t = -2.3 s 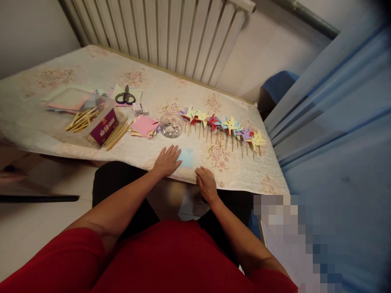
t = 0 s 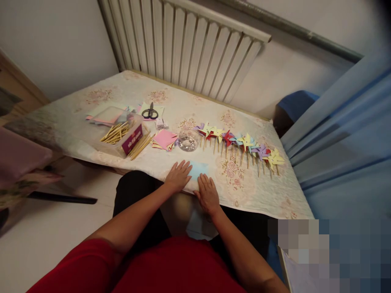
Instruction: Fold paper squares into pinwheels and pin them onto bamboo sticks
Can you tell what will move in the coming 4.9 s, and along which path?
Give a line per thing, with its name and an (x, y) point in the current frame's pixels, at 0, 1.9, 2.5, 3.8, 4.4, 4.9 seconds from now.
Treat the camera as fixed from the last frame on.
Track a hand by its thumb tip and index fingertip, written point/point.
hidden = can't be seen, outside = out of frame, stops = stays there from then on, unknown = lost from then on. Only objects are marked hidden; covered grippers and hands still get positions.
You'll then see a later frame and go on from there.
light blue pinwheel paper: (198, 171) (200, 167) (200, 163) (200, 154) stops
left hand: (190, 176)/(193, 167) (197, 149)/(197, 154) (202, 161)/(204, 162) (198, 153)/(200, 150) (198, 153)/(202, 149) (200, 152)/(203, 150)
right hand: (196, 190)/(197, 177) (211, 163)/(211, 165) (211, 161)/(212, 164) (209, 169)/(211, 169) (198, 167)/(199, 162) (202, 164)/(201, 162)

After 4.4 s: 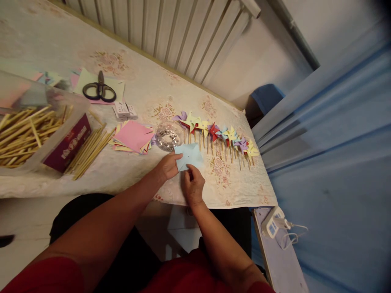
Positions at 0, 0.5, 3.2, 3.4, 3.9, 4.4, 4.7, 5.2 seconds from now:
light blue pinwheel paper: (188, 156) (189, 157) (190, 159) (192, 162) (195, 168) (197, 163) (198, 158) (191, 158)
left hand: (186, 155)/(188, 148) (189, 156)/(191, 151) (190, 166)/(190, 162) (190, 168)/(192, 164) (190, 173)/(195, 168) (194, 165)/(193, 162) (194, 161)/(193, 162) (192, 162)/(191, 162)

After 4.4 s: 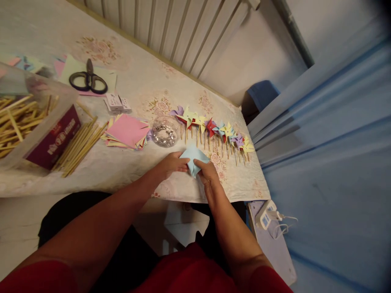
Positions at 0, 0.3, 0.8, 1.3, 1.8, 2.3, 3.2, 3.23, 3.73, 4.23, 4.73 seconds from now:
light blue pinwheel paper: (194, 159) (195, 154) (188, 154) (187, 153) (188, 153) (188, 152) (189, 153) (189, 153) (189, 153) (188, 154) (192, 162)
right hand: (194, 160)/(195, 156) (197, 156)/(198, 152) (189, 156)/(191, 153) (203, 160)/(199, 163) (193, 170)/(190, 164) (191, 162)/(189, 165) (191, 160)/(190, 164) (191, 160)/(190, 164) (190, 160)/(189, 164) (210, 159)/(208, 160) (191, 162)/(192, 160)

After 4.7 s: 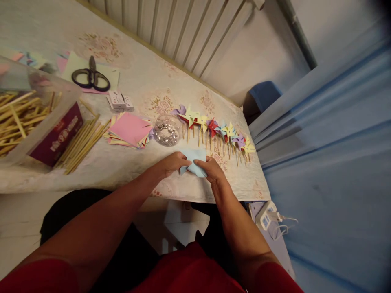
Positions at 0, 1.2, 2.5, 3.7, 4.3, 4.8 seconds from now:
light blue pinwheel paper: (194, 161) (196, 154) (191, 153) (193, 153) stops
left hand: (192, 164)/(192, 164) (194, 156)/(192, 157) (190, 153)/(188, 155) (192, 157)/(189, 161) (193, 157)/(191, 157) (194, 157)/(191, 157)
right hand: (194, 162)/(194, 159) (197, 154)/(199, 150) (195, 170)/(193, 164) (193, 158)/(191, 163) stops

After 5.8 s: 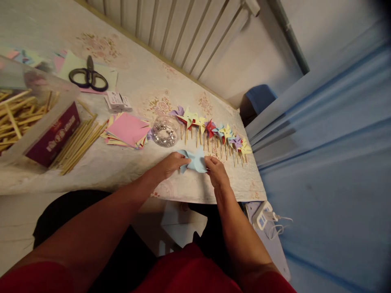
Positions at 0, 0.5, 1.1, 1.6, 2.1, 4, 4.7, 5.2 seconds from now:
light blue pinwheel paper: (194, 160) (193, 164) (193, 160) (190, 156) stops
left hand: (193, 162)/(192, 162) (194, 167)/(193, 165) (191, 153)/(192, 158) (193, 158)/(193, 158) unknown
right hand: (204, 158)/(203, 161) (193, 165)/(193, 162) (196, 161)/(197, 161) (192, 157)/(194, 158) (188, 157)/(191, 157) (190, 160)/(190, 164) stops

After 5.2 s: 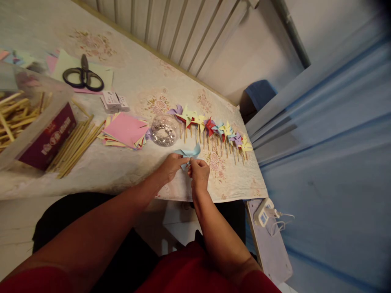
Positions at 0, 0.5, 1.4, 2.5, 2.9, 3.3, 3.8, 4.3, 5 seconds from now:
small metal thumbtack: hidden hidden hidden hidden hidden (167, 127) (202, 165) (197, 172) hidden
left hand: (193, 160)/(189, 162) (190, 158)/(188, 161) (192, 162)/(189, 161) (188, 163)/(189, 163) (187, 163)/(187, 163) (188, 163)/(187, 163) (186, 158)/(185, 156) unknown
right hand: (192, 158)/(192, 164) (202, 159)/(202, 161) (190, 160)/(193, 165) (167, 136)/(165, 138) (168, 133)/(165, 135) (172, 130)/(170, 130) (204, 160)/(204, 162) (199, 173)/(194, 173) (199, 173)/(196, 175)

